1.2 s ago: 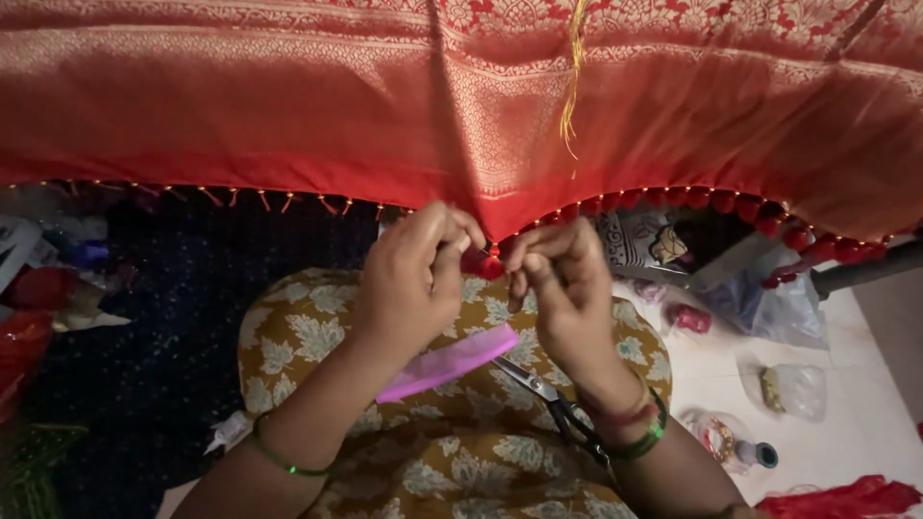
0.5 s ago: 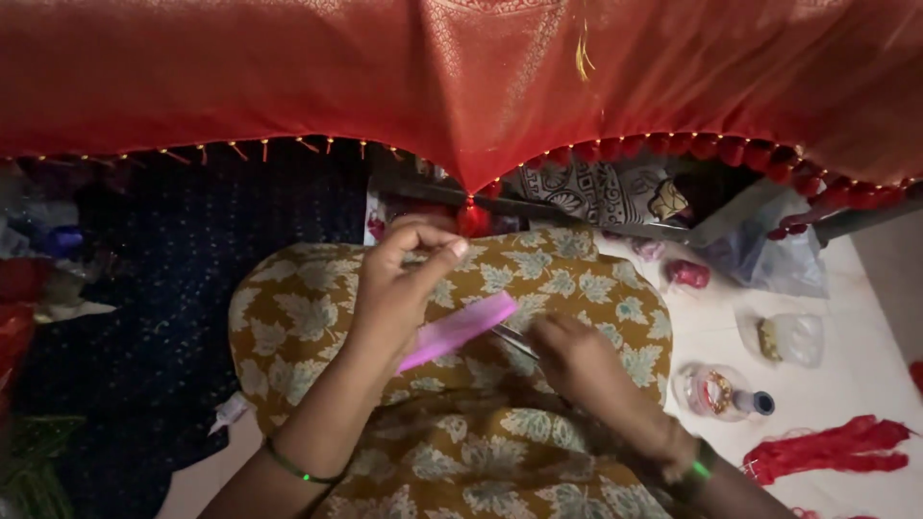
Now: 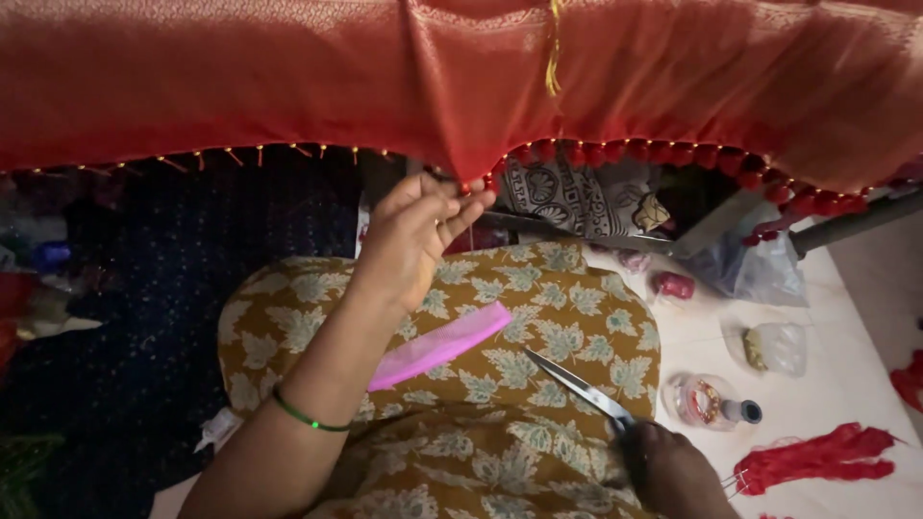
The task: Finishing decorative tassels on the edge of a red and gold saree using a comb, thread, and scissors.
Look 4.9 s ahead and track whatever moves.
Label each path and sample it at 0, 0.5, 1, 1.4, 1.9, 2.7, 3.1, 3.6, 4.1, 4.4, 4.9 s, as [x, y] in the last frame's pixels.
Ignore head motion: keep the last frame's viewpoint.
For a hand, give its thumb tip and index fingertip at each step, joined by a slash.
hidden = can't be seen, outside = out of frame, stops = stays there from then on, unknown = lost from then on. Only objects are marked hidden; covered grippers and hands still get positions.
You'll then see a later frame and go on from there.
black-handled scissors: [614, 414] [567, 329] [583, 319] [603, 289] [596, 252] [590, 259] [583, 316] [579, 331] [574, 351] [574, 351] [565, 341]
red and gold saree with tassels: [461, 79] [434, 82] [442, 74] [436, 75] [420, 75] [419, 89] [507, 102] [507, 102] [507, 102] [416, 80] [441, 83]
left hand: [451, 197]/[449, 203] [430, 220]/[430, 221] [427, 211]/[432, 201] [446, 249]/[451, 247] [434, 248]/[435, 246] [426, 270]/[425, 262] [396, 292]/[407, 287] [475, 307]/[473, 300] [426, 220]/[407, 177] [413, 138]/[416, 163] [446, 193]/[443, 196]
right hand: [632, 461]/[634, 421] [610, 394]/[603, 388] [615, 385]/[613, 372] [628, 357]/[659, 303] [658, 325]/[676, 271] [663, 311]/[671, 277] [610, 366]/[622, 349] [508, 308]/[506, 275] [755, 368]/[749, 367] [711, 390]/[726, 385] [546, 399]/[556, 356]

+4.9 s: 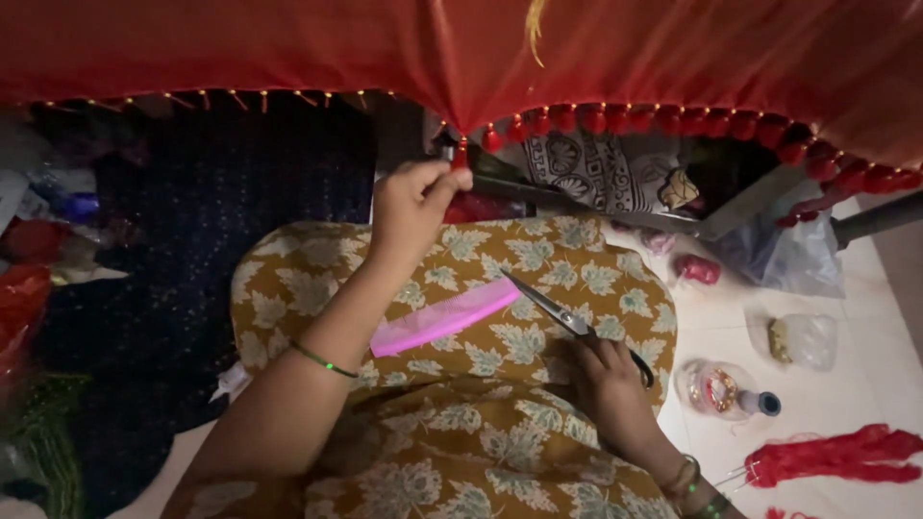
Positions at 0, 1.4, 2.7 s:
black-handled scissors: [578, 326] [556, 205] [614, 340]
red and gold saree with tassels: [459, 55] [448, 44] [537, 12]
left hand: [461, 172]/[458, 175] [467, 190]/[480, 196] [475, 130]/[462, 109]
right hand: [557, 385]/[568, 343] [593, 278]/[611, 245] [652, 382]/[646, 369]

